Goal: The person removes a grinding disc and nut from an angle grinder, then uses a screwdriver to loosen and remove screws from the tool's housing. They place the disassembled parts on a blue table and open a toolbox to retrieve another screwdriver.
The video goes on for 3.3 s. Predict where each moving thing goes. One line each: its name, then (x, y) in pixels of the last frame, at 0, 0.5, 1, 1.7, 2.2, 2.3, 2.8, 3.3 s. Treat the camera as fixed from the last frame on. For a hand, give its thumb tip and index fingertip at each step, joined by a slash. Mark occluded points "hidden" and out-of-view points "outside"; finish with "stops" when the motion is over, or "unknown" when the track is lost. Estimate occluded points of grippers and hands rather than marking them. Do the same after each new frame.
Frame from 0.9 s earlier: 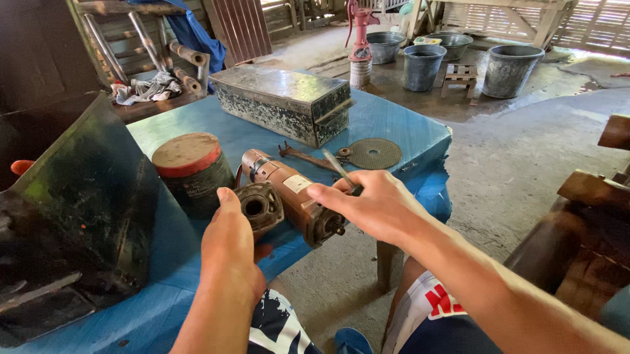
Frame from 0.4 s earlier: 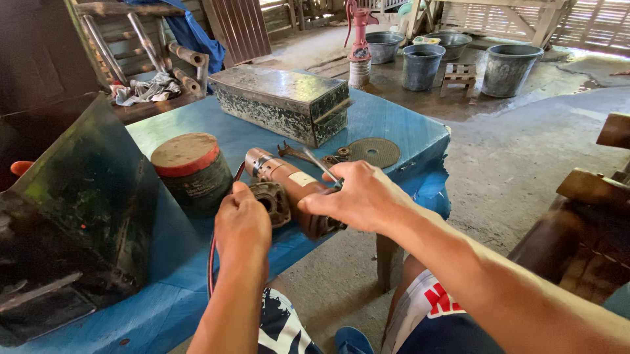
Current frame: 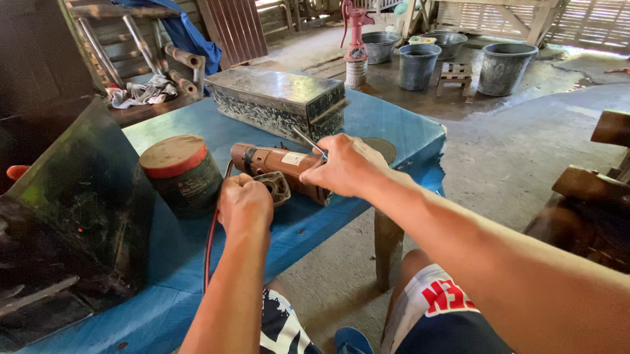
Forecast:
green-handled screwdriver: (321, 152) (383, 154) (377, 157) (317, 119) (150, 84) (101, 86) (28, 95) (19, 106)
left hand: (249, 186)/(255, 182) (212, 168)/(199, 168) (214, 163)/(132, 157) (202, 155)/(100, 132) outside outside outside outside
right hand: (305, 178)/(323, 161) (356, 151)/(361, 153) (362, 157)/(363, 154) (310, 122)/(309, 127) (156, 103)/(158, 87) (82, 93)/(66, 55) outside outside

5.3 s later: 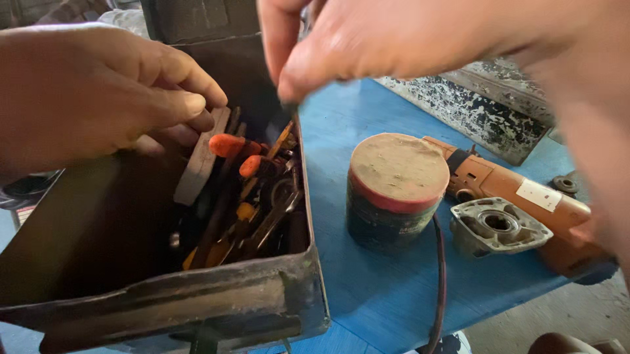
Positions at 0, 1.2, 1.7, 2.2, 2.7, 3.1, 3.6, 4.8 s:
green-handled screwdriver: hidden (276, 42) (327, 6) outside outside hidden hidden outside
black and yellow screwdriver: hidden hidden hidden (262, 94) (544, 97) hidden hidden outside
left hand: (212, 102)/(214, 106) (201, 95)/(207, 91) (257, 128)/(255, 122) (284, 46)/(285, 63) unknown
right hand: (301, 84)/(298, 75) (314, 45)/(321, 46) outside/(385, 11) outside unknown

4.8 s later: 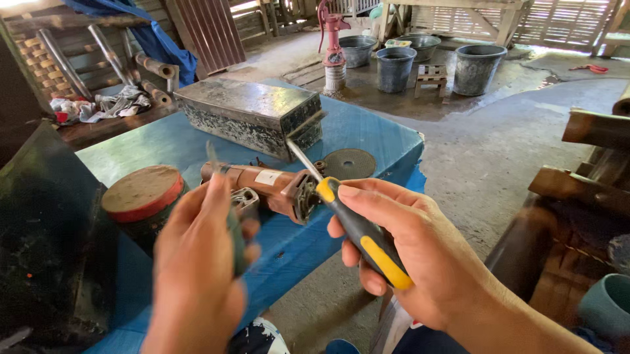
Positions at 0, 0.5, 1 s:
green-handled screwdriver: (229, 221) (129, 285) hidden
black and yellow screwdriver: (345, 208) (300, 216) (305, 220)
left hand: (215, 183)/(230, 185) (147, 295)/(132, 269) (174, 224)/(72, 213)
right hand: (352, 189)/(333, 198) (299, 207)/(292, 213) (296, 217)/(291, 216)

